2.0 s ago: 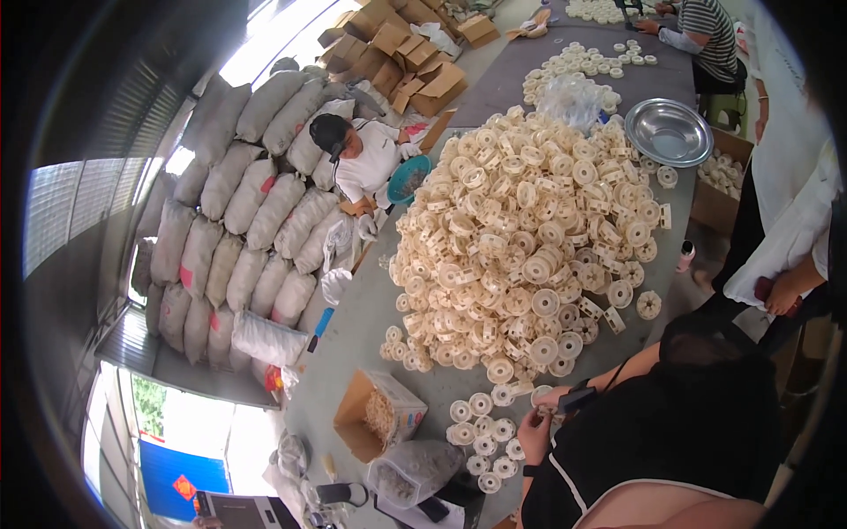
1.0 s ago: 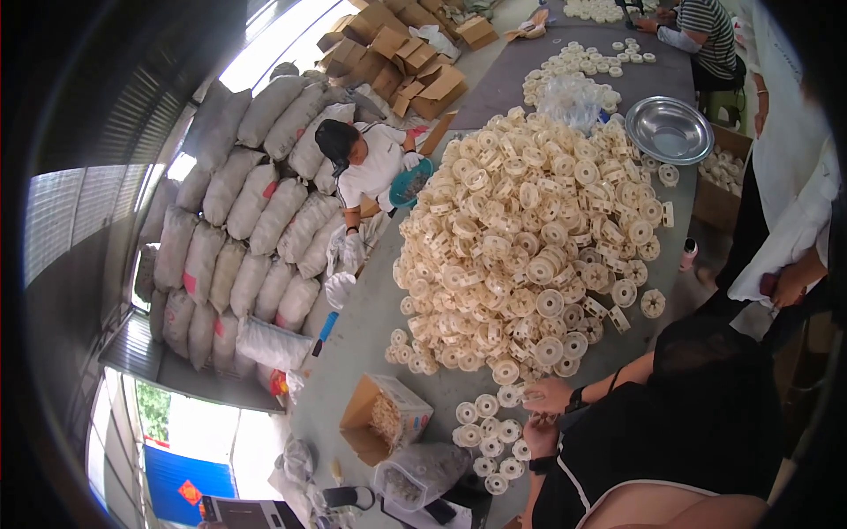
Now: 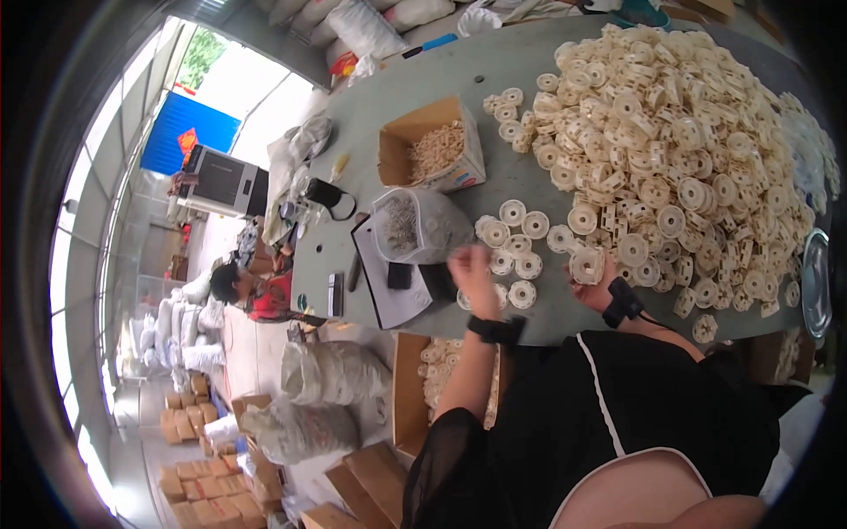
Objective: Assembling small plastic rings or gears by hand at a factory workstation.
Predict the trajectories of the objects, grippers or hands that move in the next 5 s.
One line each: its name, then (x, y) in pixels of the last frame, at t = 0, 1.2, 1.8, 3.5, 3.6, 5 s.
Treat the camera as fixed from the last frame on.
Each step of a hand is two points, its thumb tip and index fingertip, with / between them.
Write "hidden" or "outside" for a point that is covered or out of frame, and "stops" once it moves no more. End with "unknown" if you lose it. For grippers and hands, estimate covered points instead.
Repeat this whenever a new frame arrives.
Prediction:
cream plastic wheel: (588, 264) (567, 289) (571, 288) (553, 261) stops
left hand: (477, 249)/(472, 248) (544, 250)/(544, 237) (515, 204)/(514, 194) (554, 279)/(549, 275) (551, 281)/(546, 277) (575, 293)/(564, 284)
right hand: (598, 245)/(571, 252) (567, 264)/(556, 287) (572, 272)/(562, 283) (575, 274)/(572, 278) (572, 274)/(569, 278) (586, 264)/(571, 286)

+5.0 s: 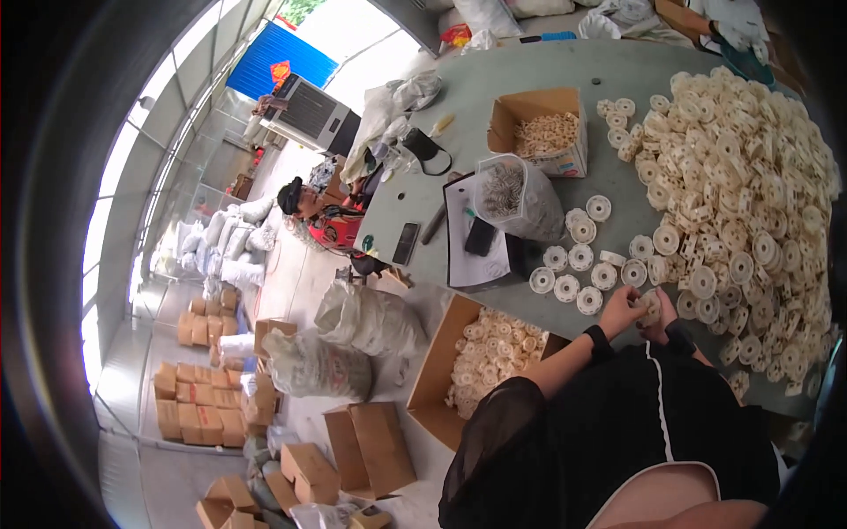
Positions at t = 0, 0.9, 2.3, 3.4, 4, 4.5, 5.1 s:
cream plastic wheel: (647, 308) (646, 306) (647, 298) (648, 300) (650, 303) (631, 290) (657, 303)
left hand: (644, 309)/(636, 298) (642, 303)/(640, 288) (633, 300)/(637, 292) (640, 306)/(638, 292) (587, 233)/(587, 230) (640, 304)/(644, 273) (637, 315)/(651, 306)
right hand: (659, 286)/(640, 302) (655, 287)/(638, 298) (652, 295)/(647, 286) (653, 290)/(650, 285) (650, 292)/(643, 297) (646, 286)/(632, 295) (657, 311)/(649, 315)

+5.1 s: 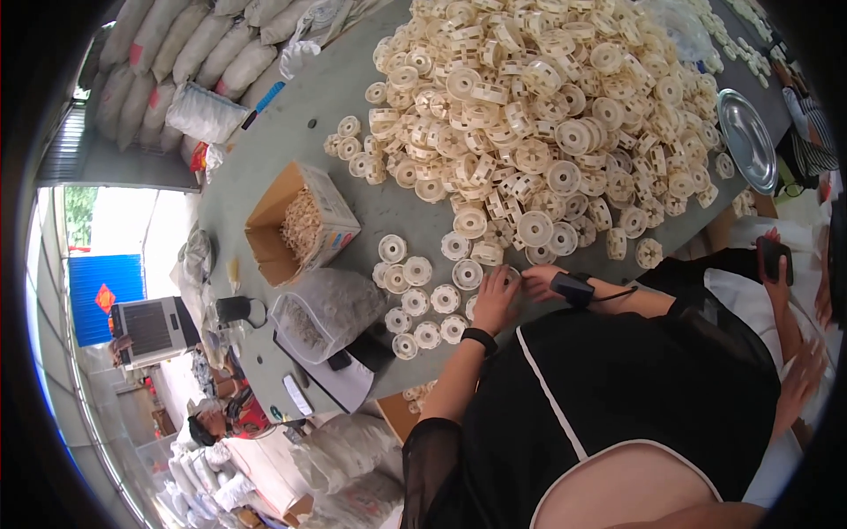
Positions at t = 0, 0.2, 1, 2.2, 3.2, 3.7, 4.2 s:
cream plastic wheel: (507, 278) (473, 285) (441, 286) stops
cream plastic wheel: hidden hidden (491, 269) (499, 297) (499, 304) (500, 296) (488, 297)
left hand: (500, 301)/(504, 284) (472, 304)/(476, 286) (493, 282)/(478, 269) (496, 310)/(480, 300) (491, 307)/(478, 292) (497, 302)/(488, 288) (487, 308)/(488, 291)
right hand: (514, 278)/(512, 282) (513, 276)/(513, 280) (507, 264)/(495, 286) (499, 273)/(488, 293) (491, 278)/(481, 298) (494, 272)/(489, 293) (483, 295)/(483, 280)

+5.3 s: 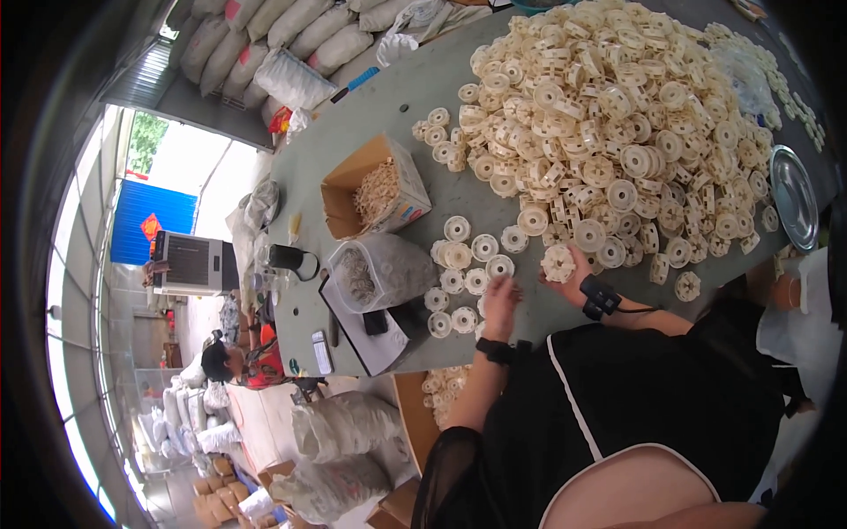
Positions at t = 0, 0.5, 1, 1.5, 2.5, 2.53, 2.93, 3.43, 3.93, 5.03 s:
cream plastic wheel: (559, 263) (551, 269) (557, 279) (548, 292) (526, 278) stops
cream plastic wheel: hidden hidden hidden hidden (466, 225) (472, 226) (546, 272) (544, 284) (541, 293) (546, 301)
left hand: (506, 281)/(505, 275) (431, 274)/(410, 261) (539, 304)/(525, 279) (466, 265)/(478, 268) (475, 232)/(461, 217) (477, 231)/(465, 218) (532, 280)/(531, 262) (536, 291)/(532, 279) (538, 296)/(530, 277) (541, 308)/(535, 289)
right hand: (570, 245)/(552, 250) (562, 247)/(544, 258) (554, 264)/(551, 273) (544, 291)/(543, 284) (547, 276)/(547, 281) (546, 277)/(547, 283) (554, 250)/(534, 265) (541, 270)/(535, 271) (544, 269)/(533, 290) (547, 275)/(538, 290)

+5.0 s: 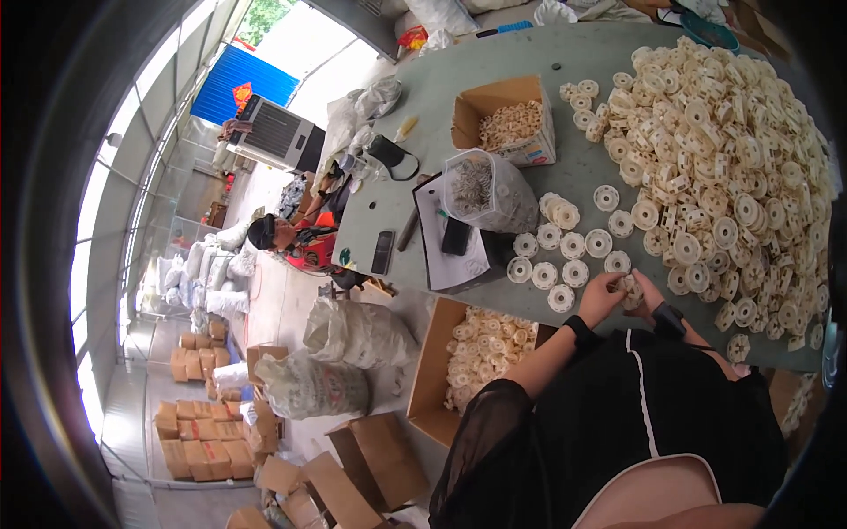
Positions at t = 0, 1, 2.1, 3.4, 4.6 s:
cream plastic wheel: (627, 291) (624, 278) (632, 275) (633, 277) (617, 271)
left hand: (622, 294)/(624, 275) (625, 286)/(618, 277) (602, 275)/(612, 278) (515, 157)/(530, 153) (509, 145)/(524, 153)
right hand: (637, 268)/(622, 279) (639, 261)/(628, 267) (647, 254)/(629, 257) (649, 254)/(627, 258) (621, 253)/(618, 251)

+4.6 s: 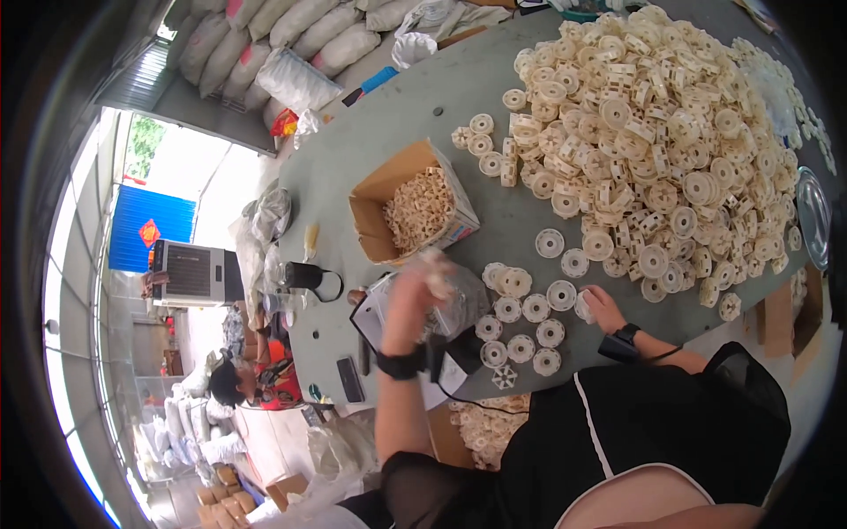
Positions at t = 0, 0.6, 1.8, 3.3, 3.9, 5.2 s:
cream plastic wheel: (586, 305) (583, 311) (564, 295) (585, 304) (585, 304) (598, 304)
left hand: (437, 271)/(455, 264) (399, 238)/(402, 233) (392, 238)/(386, 243) (446, 270)/(461, 270) (575, 307)/(566, 301) (600, 314)/(597, 286)
right hand: (586, 294)/(580, 290) (584, 291)/(574, 295) (565, 290)/(559, 286) (600, 335)/(593, 333) (599, 317)/(590, 322) (609, 287)/(592, 291)

